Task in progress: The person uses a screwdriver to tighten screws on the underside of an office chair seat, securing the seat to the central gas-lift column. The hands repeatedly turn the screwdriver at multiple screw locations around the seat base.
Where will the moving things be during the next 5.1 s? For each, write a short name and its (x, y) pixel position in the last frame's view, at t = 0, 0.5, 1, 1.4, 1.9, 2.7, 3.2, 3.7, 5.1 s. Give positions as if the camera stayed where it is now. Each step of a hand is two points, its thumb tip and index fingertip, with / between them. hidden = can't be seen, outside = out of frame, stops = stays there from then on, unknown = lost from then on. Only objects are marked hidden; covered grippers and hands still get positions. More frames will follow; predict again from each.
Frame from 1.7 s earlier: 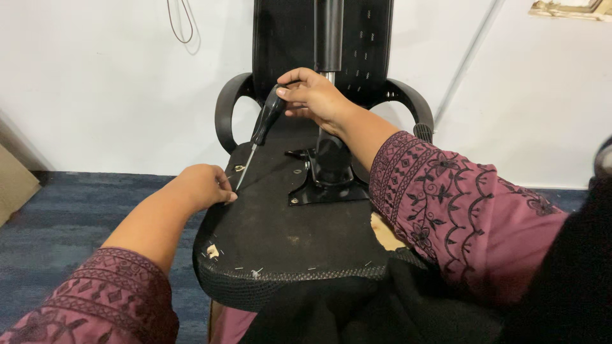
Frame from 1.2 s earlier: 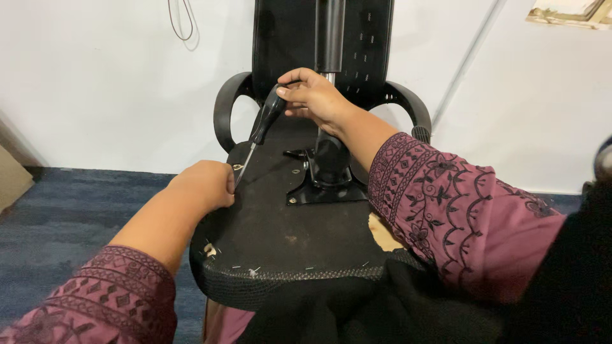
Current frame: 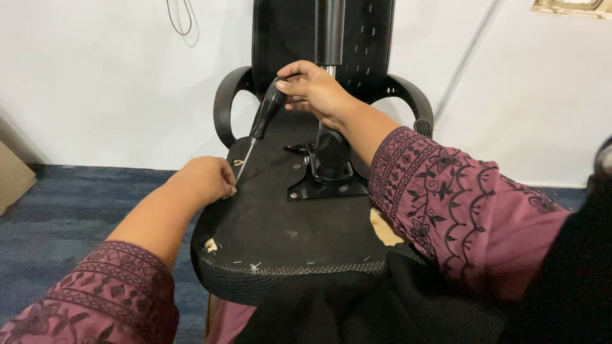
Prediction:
black-handled screwdriver: (259, 127) (260, 127) (260, 126) (259, 127) (259, 127) (260, 126) (259, 129) (270, 129) (282, 126)
left hand: (233, 192)/(231, 187) (231, 194)/(235, 188) (240, 197)/(249, 192) (259, 178)/(248, 182) (229, 196)/(225, 191) (225, 193)/(242, 191) (220, 179)/(224, 171) (260, 187)/(261, 181) (270, 118)/(295, 125)

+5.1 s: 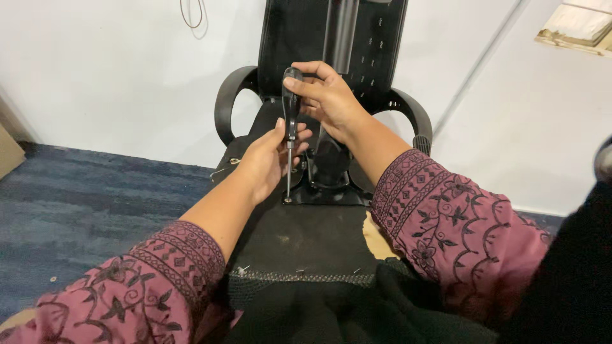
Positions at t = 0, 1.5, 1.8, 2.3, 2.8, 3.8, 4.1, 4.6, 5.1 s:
left hand: (280, 120)/(303, 128) (282, 128)/(299, 133) (286, 132)/(292, 137) (280, 130)/(299, 131) (299, 161)/(296, 165) (291, 202)/(286, 197) (294, 203)/(285, 186) (292, 201)/(291, 196) (293, 201)/(284, 198)
right hand: (291, 82)/(294, 67) (298, 73)/(283, 66) (286, 82)/(278, 71) (297, 78)/(282, 72) (295, 73)/(293, 63) (309, 69)/(308, 62) stops

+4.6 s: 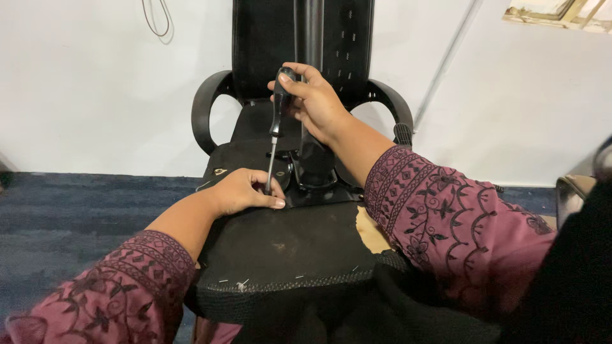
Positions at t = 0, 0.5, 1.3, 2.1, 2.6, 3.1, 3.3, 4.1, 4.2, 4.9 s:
left hand: (281, 207)/(279, 202) (281, 207)/(272, 205) (281, 207)/(268, 205) (285, 201)/(274, 204) (275, 162)/(282, 187) (263, 133)/(282, 141) (271, 140)/(277, 138) stops
right hand: (284, 77)/(283, 68) (284, 74)/(282, 68) (270, 81)/(272, 74) (272, 78)/(265, 71) (272, 84)/(264, 74) (278, 82)/(259, 73) (268, 82)/(258, 77) (267, 77)/(266, 76) (267, 77)/(268, 76) (266, 79)/(269, 79)

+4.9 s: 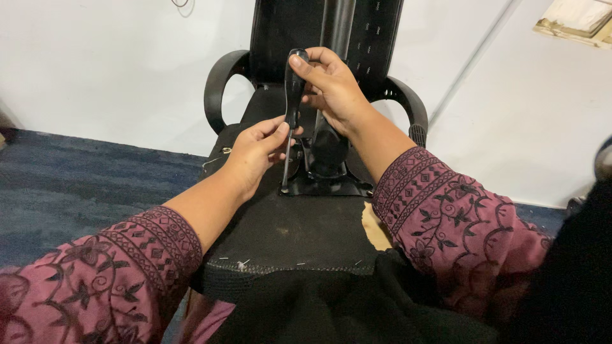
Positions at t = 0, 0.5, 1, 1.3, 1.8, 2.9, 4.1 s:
left hand: (285, 125)/(296, 120) (281, 118)/(301, 119) (291, 124)/(290, 124) (298, 126)/(287, 125) (288, 119)/(299, 127) (300, 143)/(293, 125) (279, 117)/(290, 122)
right hand: (295, 60)/(296, 61) (293, 64)/(299, 60) (307, 60)/(287, 56) (294, 61)/(282, 56) (307, 57)/(282, 52) (306, 57)/(295, 50) (295, 69)/(283, 45)

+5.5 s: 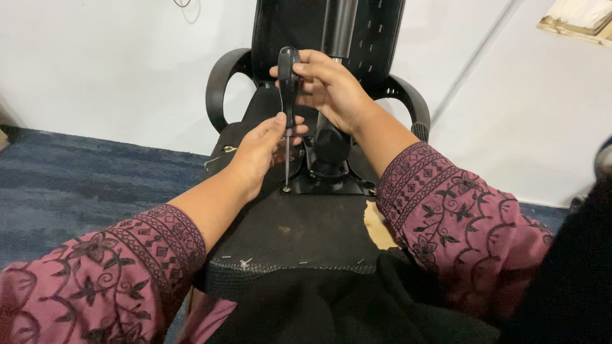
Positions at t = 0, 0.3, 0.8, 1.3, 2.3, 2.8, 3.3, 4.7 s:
left hand: (282, 113)/(301, 122) (282, 114)/(301, 124) (285, 115)/(303, 123) (287, 116)/(305, 123) (294, 119)/(294, 123) (288, 116)/(302, 124) (289, 119)/(294, 124) (294, 122)/(295, 126)
right hand: (299, 66)/(287, 58) (291, 71)/(289, 59) (291, 76)/(288, 58) (290, 77)/(290, 60) (301, 67)/(289, 59) (295, 60)/(287, 63) (296, 61)/(286, 64) (292, 70)/(285, 51)

